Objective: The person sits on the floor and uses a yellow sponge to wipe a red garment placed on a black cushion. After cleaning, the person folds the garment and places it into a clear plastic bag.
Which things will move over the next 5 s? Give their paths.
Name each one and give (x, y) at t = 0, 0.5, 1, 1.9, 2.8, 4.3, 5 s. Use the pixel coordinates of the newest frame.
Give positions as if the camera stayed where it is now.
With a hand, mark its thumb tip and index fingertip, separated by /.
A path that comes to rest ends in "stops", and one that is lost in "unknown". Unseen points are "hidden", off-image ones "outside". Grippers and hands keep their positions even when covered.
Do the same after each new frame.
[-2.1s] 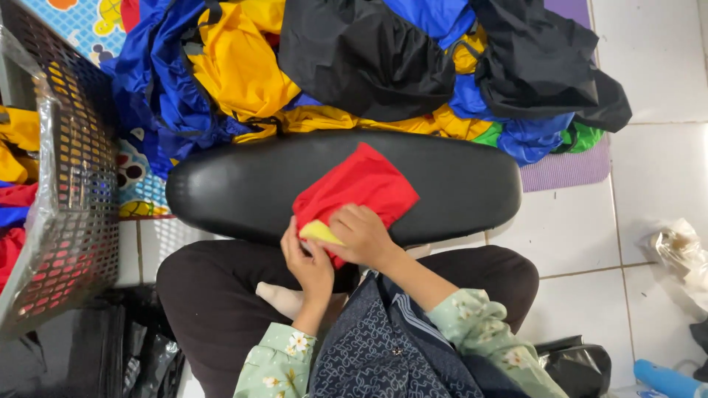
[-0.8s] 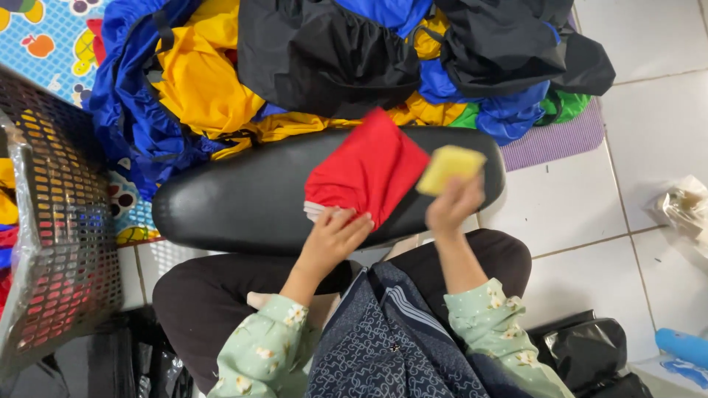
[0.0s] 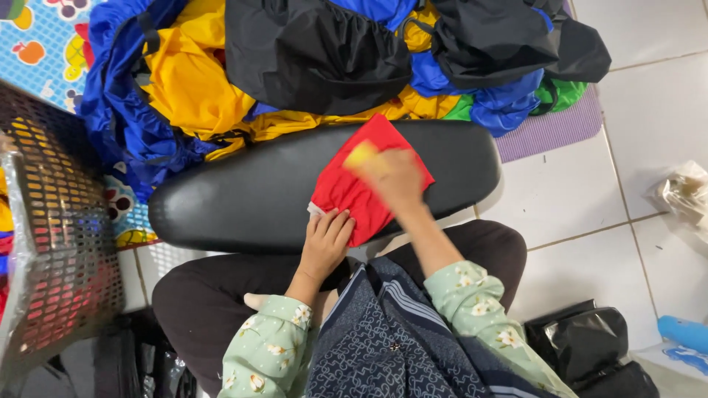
yellow sponge: (362, 158) (444, 156) (444, 156) (434, 155) (448, 155) (426, 150) (426, 150)
red garment: (371, 182) (368, 179) (349, 195) (368, 190) (349, 177) (363, 178) (355, 210)
left hand: (344, 230)/(354, 219) (355, 240)/(357, 224) (346, 230)/(330, 200) (348, 188)/(328, 164) (357, 202)/(359, 200) (359, 197)/(317, 161) (234, 283)/(208, 278)
right hand: (364, 165)/(378, 163) (353, 267)/(346, 210) (359, 219)/(360, 218) (432, 147)/(445, 134) (474, 147)/(478, 146) (376, 201)/(391, 191) (349, 210)/(366, 196)

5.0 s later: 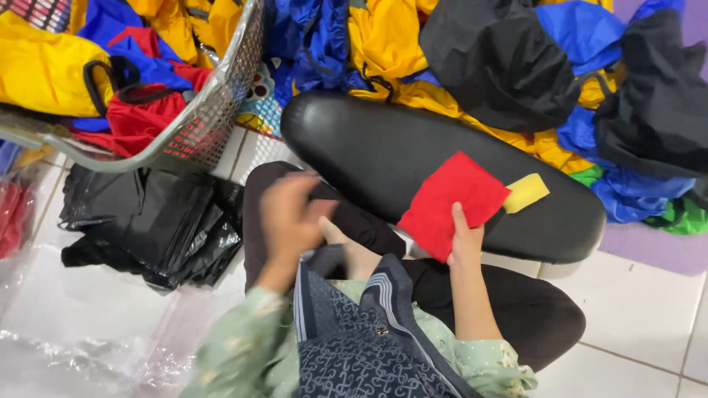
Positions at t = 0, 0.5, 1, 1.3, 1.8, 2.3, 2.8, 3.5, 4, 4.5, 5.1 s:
red garment: (454, 203) (466, 203) (479, 197) (481, 195) (505, 193) (499, 191) (506, 195) (446, 290) (444, 244) (450, 222) (451, 218)
clear plastic bag: hidden hidden hidden (327, 161) (389, 108) (405, 125) (451, 161) (442, 158) (439, 150) (424, 147) (420, 150)
right hand: (453, 199)/(468, 198) (473, 193)/(481, 200) (485, 185)/(495, 194) (489, 185)/(494, 191) (520, 184)/(526, 192) (510, 185)/(521, 189) (528, 192)/(542, 195) (457, 287)/(458, 263) (457, 242)/(497, 236) (447, 222)/(450, 218) (449, 211)/(467, 214)

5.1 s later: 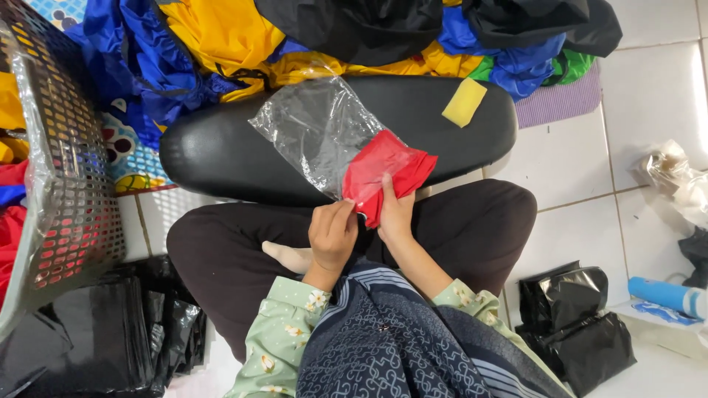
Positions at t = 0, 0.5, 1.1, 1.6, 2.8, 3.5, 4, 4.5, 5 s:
red garment: (386, 176) (383, 172) (349, 192) (350, 195) (361, 174) (361, 169) (369, 157) (348, 169) (330, 153)
clear plastic bag: (322, 133) (334, 121) (271, 137) (248, 133) (287, 111) (290, 117) (303, 109) (314, 107) (311, 109)
left hand: (350, 203)/(353, 201) (374, 200)/(354, 158) (301, 186)/(332, 174) (332, 166)/(293, 117) (326, 174)/(306, 167) (322, 193)/(322, 192) (322, 191)/(322, 188) (326, 186)/(310, 177) (328, 187)/(313, 178)
right hand: (382, 171)/(399, 163) (368, 182)/(394, 163) (348, 203)/(336, 191) (361, 197)/(341, 183) (362, 177)/(383, 151) (354, 203)/(340, 201) (353, 185)/(342, 176) (339, 196)/(324, 175) (325, 169)/(305, 155)

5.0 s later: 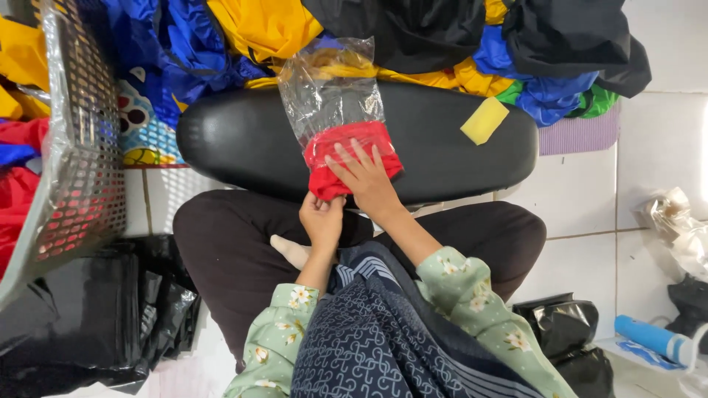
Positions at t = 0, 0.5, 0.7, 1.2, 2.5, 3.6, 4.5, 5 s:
red garment: (352, 159) (369, 188) (364, 182) (368, 190) (354, 111) (354, 127) (359, 145) (359, 145)
clear plastic bag: (337, 111) (354, 136) (350, 136) (355, 139) (359, 148) (361, 165) (362, 176) (363, 175)
left hand: (343, 191)/(329, 180) (360, 211)/(355, 205) (364, 216)/(362, 213) (358, 219)/(359, 212) (358, 218)/(364, 214) (321, 171)/(325, 169) (365, 157)/(368, 121) (365, 155)/(369, 121)
right hand: (345, 175)/(327, 158) (363, 210)/(345, 192) (359, 197)/(339, 182) (366, 225)/(341, 207) (361, 151)/(325, 128) (401, 154)/(400, 151) (354, 149)/(361, 113) (354, 145)/(356, 111)

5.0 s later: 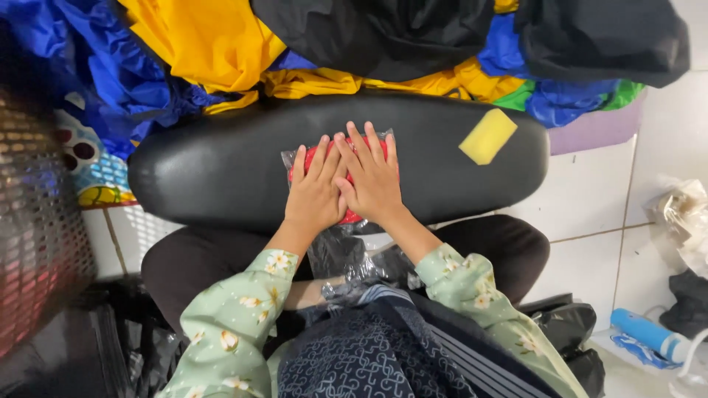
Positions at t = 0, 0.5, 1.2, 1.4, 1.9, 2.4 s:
clear plastic bag: (347, 212) (354, 226) (345, 208) (343, 184) (342, 167) (342, 164)
left hand: (349, 186)/(352, 147) (309, 233)/(329, 221) (316, 233)/(315, 221) (304, 205)/(298, 220) (292, 196)/(268, 187) (373, 196)/(373, 161)
right hand: (335, 179)/(337, 137) (420, 214)/(388, 209) (398, 211)/(386, 206) (391, 190)/(389, 203) (385, 176)/(383, 180) (385, 188)/(395, 158)

